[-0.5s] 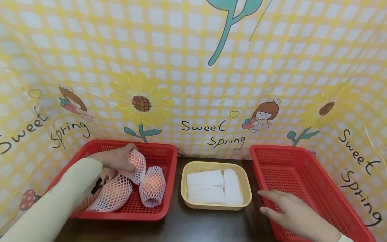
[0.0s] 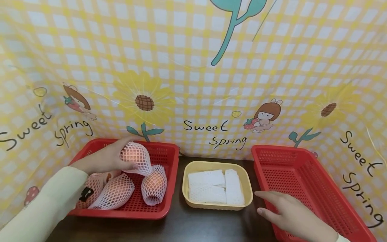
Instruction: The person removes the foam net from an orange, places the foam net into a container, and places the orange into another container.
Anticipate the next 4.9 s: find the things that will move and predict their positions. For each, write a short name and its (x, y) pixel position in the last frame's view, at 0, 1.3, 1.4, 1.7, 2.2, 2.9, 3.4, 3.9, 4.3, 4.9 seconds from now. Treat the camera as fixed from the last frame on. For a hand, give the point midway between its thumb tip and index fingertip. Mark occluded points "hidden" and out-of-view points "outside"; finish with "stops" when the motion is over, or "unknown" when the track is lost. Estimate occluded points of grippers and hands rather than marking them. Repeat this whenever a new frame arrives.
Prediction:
orange: (133, 157) (180, 190) (182, 192) (184, 194) (192, 200) (198, 210) (208, 212) (213, 214) (219, 212) (227, 207)
white foam net: (136, 159) (188, 193) (189, 195) (191, 196) (199, 203) (202, 213) (205, 213) (208, 214) (205, 209) (197, 204)
left hand: (137, 151) (180, 189) (181, 190) (184, 192) (188, 196) (191, 206) (189, 210) (188, 208) (185, 203) (177, 200)
right hand: (246, 201) (205, 200) (207, 196) (208, 193) (202, 204) (198, 214) (201, 214) (204, 212) (208, 208) (216, 202)

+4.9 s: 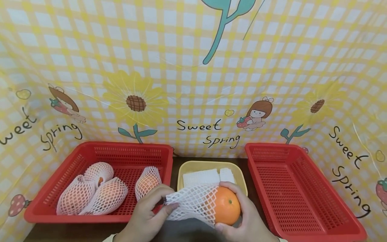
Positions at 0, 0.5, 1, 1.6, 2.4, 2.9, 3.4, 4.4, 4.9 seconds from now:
orange: (223, 206) (253, 179) (276, 153) (267, 155) (260, 162) stops
white foam net: (193, 204) (190, 212) (187, 224) (183, 224) stops
left hand: (172, 201) (169, 202) (169, 214) (168, 214) (169, 217) (167, 218) (168, 218) stops
right hand: (211, 201) (240, 173) (265, 146) (256, 150) (252, 160) (251, 159) (251, 161) stops

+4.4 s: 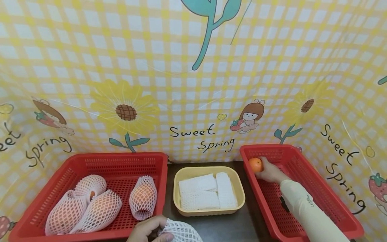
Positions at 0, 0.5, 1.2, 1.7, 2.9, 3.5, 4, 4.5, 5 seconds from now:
white foam net: (181, 233) (181, 233) (179, 232) (185, 232) (204, 196) (202, 189) (200, 185) (196, 185) (195, 186)
left hand: (166, 230) (167, 230) (173, 219) (178, 215) (195, 193) (186, 187) (182, 184) (184, 187) (183, 191)
right hand: (248, 166) (249, 164) (233, 166) (190, 240) (203, 193) (205, 187) (203, 181) (193, 186) (194, 193)

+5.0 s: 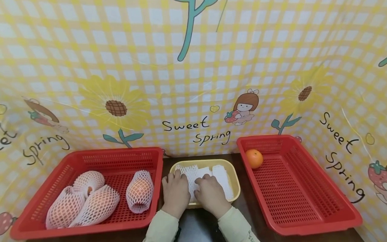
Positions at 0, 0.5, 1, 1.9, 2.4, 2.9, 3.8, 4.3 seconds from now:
white foam net: (190, 180) (188, 180) (189, 183) (188, 182) (187, 184) (174, 189) (174, 178) (174, 178)
orange: (140, 190) (140, 190) (140, 190) (140, 190) (140, 190) (140, 190) (142, 178) (143, 174)
white foam net: (140, 192) (140, 192) (140, 192) (140, 192) (140, 192) (140, 192) (143, 178) (145, 174)
left hand: (179, 184) (181, 185) (182, 185) (184, 183) (183, 183) (175, 186) (134, 175) (138, 171)
right hand: (190, 186) (189, 185) (191, 188) (188, 187) (190, 187) (191, 184) (196, 180) (198, 180)

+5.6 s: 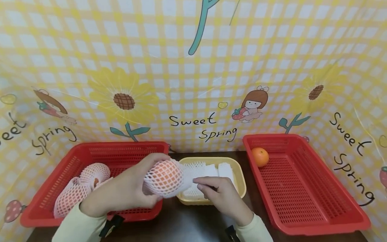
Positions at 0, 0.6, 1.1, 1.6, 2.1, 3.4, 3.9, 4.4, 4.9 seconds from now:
orange: (163, 177) (178, 190) (184, 193) (196, 195) (203, 192) (249, 164) (276, 153) (272, 174) (266, 172)
white foam net: (166, 178) (182, 192) (188, 196) (196, 199) (198, 197) (176, 182) (179, 187) stops
left hand: (160, 177) (172, 190) (175, 188) (181, 189) (179, 191) (157, 180) (160, 185) stops
right hand: (189, 183) (197, 186) (191, 191) (195, 195) (199, 191) (244, 161) (265, 148) (261, 171) (255, 170)

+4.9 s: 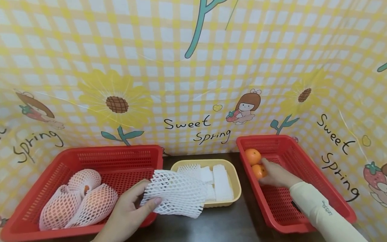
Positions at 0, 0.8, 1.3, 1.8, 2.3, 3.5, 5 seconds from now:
white foam net: (175, 193) (178, 195) (179, 197) (187, 220) (196, 223) (217, 177) (211, 180)
left hand: (156, 193) (158, 194) (159, 194) (169, 203) (186, 199) (203, 175) (202, 185)
right hand: (249, 171) (250, 171) (250, 170) (250, 163) (205, 224) (218, 171) (204, 183)

